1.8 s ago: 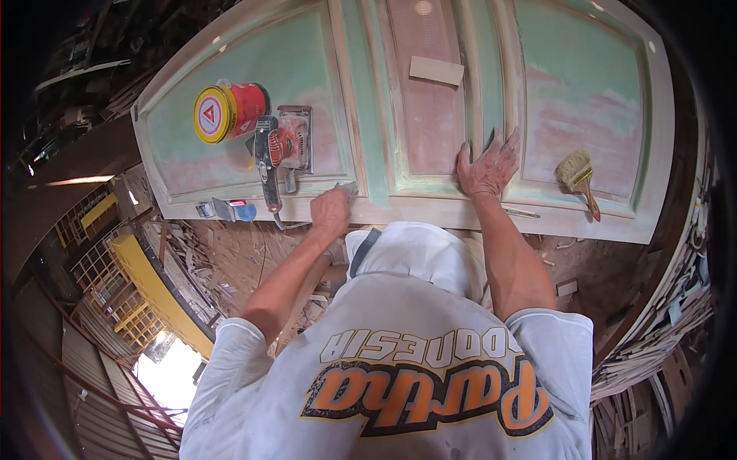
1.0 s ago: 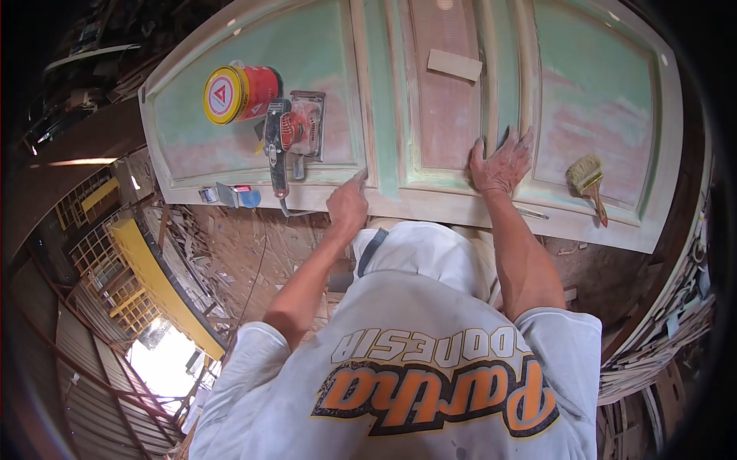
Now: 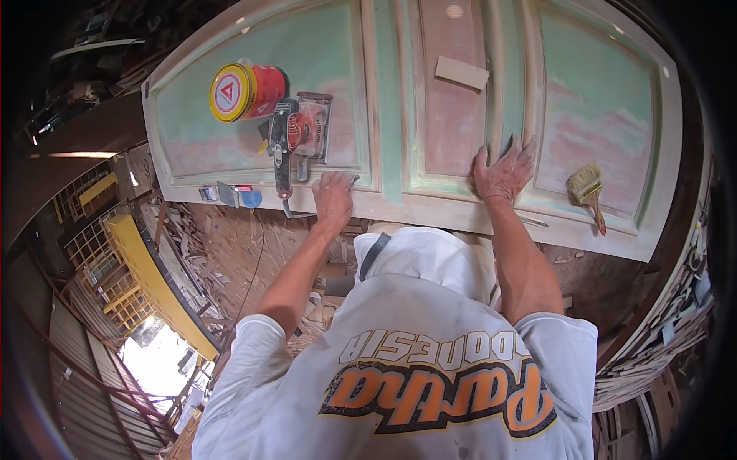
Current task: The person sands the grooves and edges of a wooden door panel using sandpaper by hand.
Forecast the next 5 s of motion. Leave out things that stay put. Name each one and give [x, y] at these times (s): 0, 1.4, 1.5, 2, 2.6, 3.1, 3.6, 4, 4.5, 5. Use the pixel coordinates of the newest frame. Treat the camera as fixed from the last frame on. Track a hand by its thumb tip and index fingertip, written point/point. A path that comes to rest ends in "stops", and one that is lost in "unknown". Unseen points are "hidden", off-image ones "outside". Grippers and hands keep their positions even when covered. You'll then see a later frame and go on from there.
small folded piece of sandpaper: [351, 179] [326, 167] [333, 170] [354, 176] [348, 172] [353, 175] [353, 183] [345, 179] [344, 182] [353, 181]
left hand: [348, 189]/[350, 181] [333, 203]/[329, 203] [322, 205]/[306, 209] [300, 192]/[281, 204] [301, 189]/[287, 206] [298, 190]/[285, 205] stops
right hand: [485, 150]/[518, 135] [337, 177]/[332, 172] [347, 176]/[339, 173] [361, 173]/[357, 176] [353, 177]/[349, 172] [362, 183]/[356, 182] [360, 188]/[352, 181] [346, 183]/[344, 174] [352, 188]/[345, 182] [361, 187]/[361, 186]

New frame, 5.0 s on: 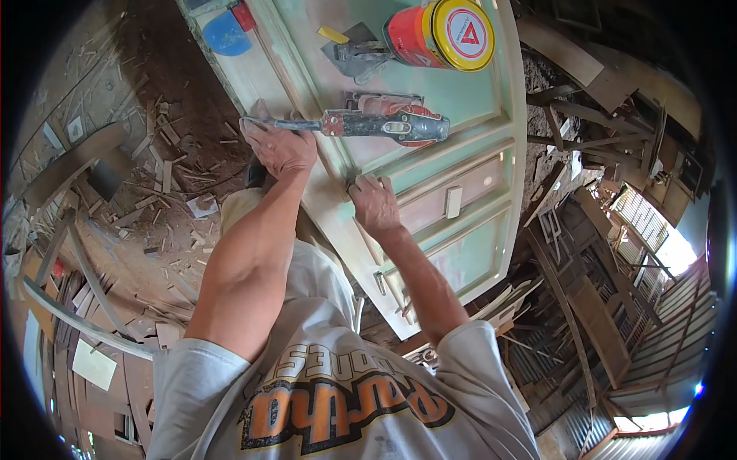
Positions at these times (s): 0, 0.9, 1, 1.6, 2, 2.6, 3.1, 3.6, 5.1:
right hand: [358, 197]/[355, 193] [361, 201]/[356, 195] [356, 200]/[352, 195] [360, 198]/[354, 185] [364, 189]/[364, 182] [345, 188]/[350, 187] [355, 199]/[352, 191] [351, 190]/[349, 188] [364, 201]/[358, 192]

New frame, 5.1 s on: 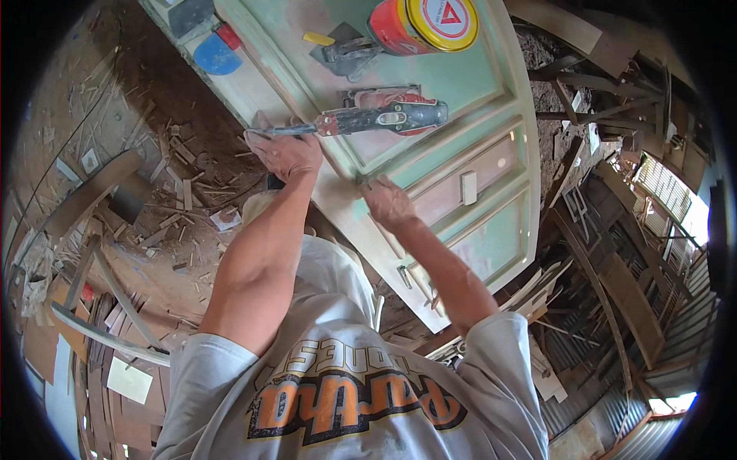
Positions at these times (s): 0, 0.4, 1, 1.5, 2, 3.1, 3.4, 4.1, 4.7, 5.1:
small folded piece of sandpaper: [366, 184] [361, 179] [358, 184] [361, 179] [354, 171] [368, 177] [362, 184] [362, 182] stops
right hand: [375, 196]/[368, 188] [362, 186]/[361, 185] [368, 197]/[360, 186] [366, 196]/[361, 188] [358, 183]/[353, 172] [361, 187]/[359, 178] [368, 199]/[361, 183] [366, 187]/[361, 179] [362, 188]/[361, 187] [367, 183]/[366, 182]

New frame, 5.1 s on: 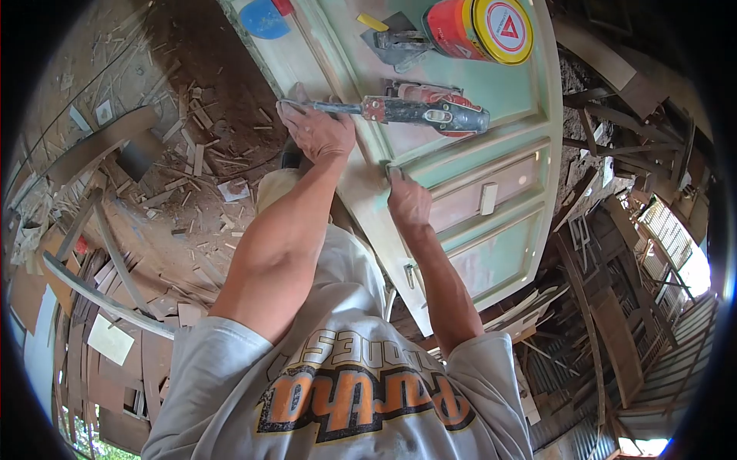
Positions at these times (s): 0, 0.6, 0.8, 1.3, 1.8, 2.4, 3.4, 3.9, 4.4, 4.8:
small folded piece of sandpaper: [393, 171] [387, 171] [402, 172] [398, 171] [431, 175] [391, 167] [388, 175] [394, 180] [396, 182] [391, 176]
left hand: [334, 100]/[295, 86] [335, 104]/[296, 86] [338, 103]/[297, 86] [341, 99]/[299, 85] [345, 121]/[311, 101] [383, 168]/[390, 164] [392, 179]/[385, 169] [395, 184]/[390, 177] [393, 184]/[387, 179] [383, 187]/[380, 178]
right hand: [395, 176]/[393, 175] [391, 178]/[386, 177] [404, 171]/[397, 167] [399, 173]/[397, 168] [428, 188]/[427, 179] [467, 226]/[486, 226] [470, 241]/[475, 252] stops

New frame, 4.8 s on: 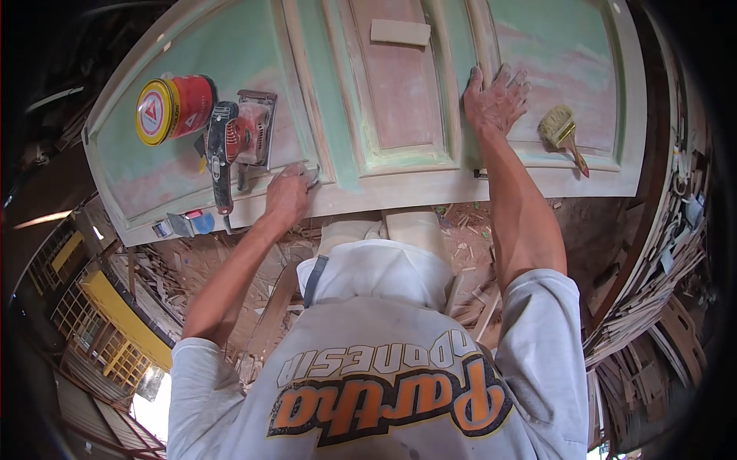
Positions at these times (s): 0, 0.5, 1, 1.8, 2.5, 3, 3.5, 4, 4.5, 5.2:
left hand: [316, 187]/[309, 187] [320, 179]/[319, 178] [311, 186]/[314, 179] [316, 179]/[316, 173] [304, 188]/[313, 178] [290, 185]/[294, 182] [301, 189]/[308, 177] [303, 186]/[311, 176] stops

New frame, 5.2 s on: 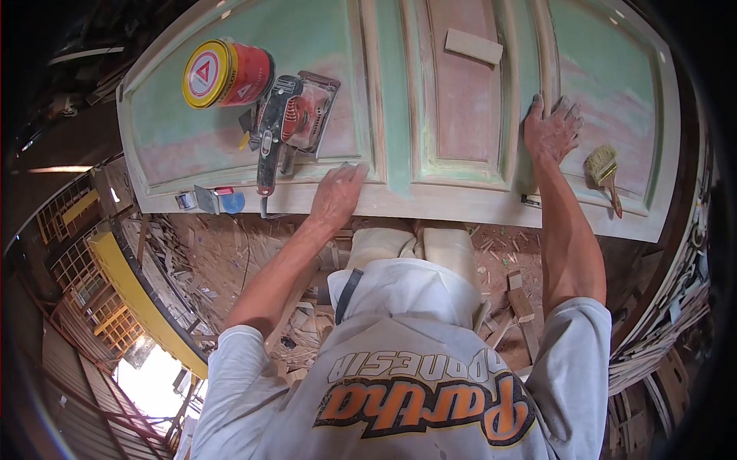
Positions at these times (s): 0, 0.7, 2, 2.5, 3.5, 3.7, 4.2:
left hand: [358, 181]/[361, 170] [363, 183]/[369, 160] stops

